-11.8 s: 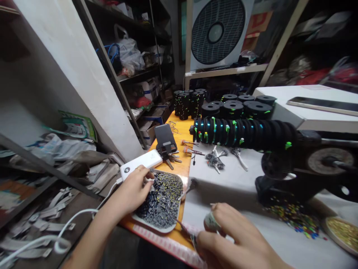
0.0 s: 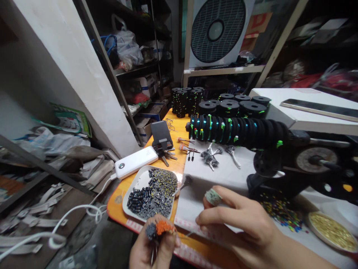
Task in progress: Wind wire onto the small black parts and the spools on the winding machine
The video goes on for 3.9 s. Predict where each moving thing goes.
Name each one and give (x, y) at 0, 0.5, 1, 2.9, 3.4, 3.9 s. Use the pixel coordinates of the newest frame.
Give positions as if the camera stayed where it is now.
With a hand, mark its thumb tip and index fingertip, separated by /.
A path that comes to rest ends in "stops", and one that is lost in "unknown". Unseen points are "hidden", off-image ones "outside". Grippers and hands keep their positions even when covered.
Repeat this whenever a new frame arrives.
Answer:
bunch of pale green stoppers on wires: (213, 197) (212, 212) (209, 196) (209, 195) (210, 205) (212, 207)
bunch of dark grey stoppers on wires: hidden hidden (179, 217) hidden hidden (123, 242)
right hand: (208, 225)/(199, 229) (202, 248)/(194, 246) (212, 223)/(210, 230) (204, 220)/(197, 228) (202, 233)/(192, 230) (208, 236)/(198, 232)

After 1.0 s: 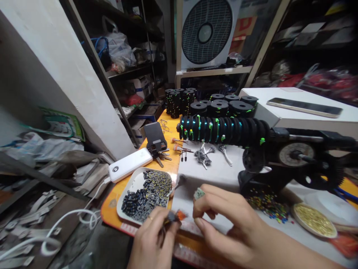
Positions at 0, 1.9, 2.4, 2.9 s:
bunch of pale green stoppers on wires: (199, 194) (199, 193) (200, 203) (202, 205)
bunch of dark grey stoppers on wires: (172, 217) hidden hidden (112, 245)
right hand: (201, 220)/(199, 227) (194, 218)/(188, 226) (193, 230)/(183, 229) (198, 233)/(189, 230)

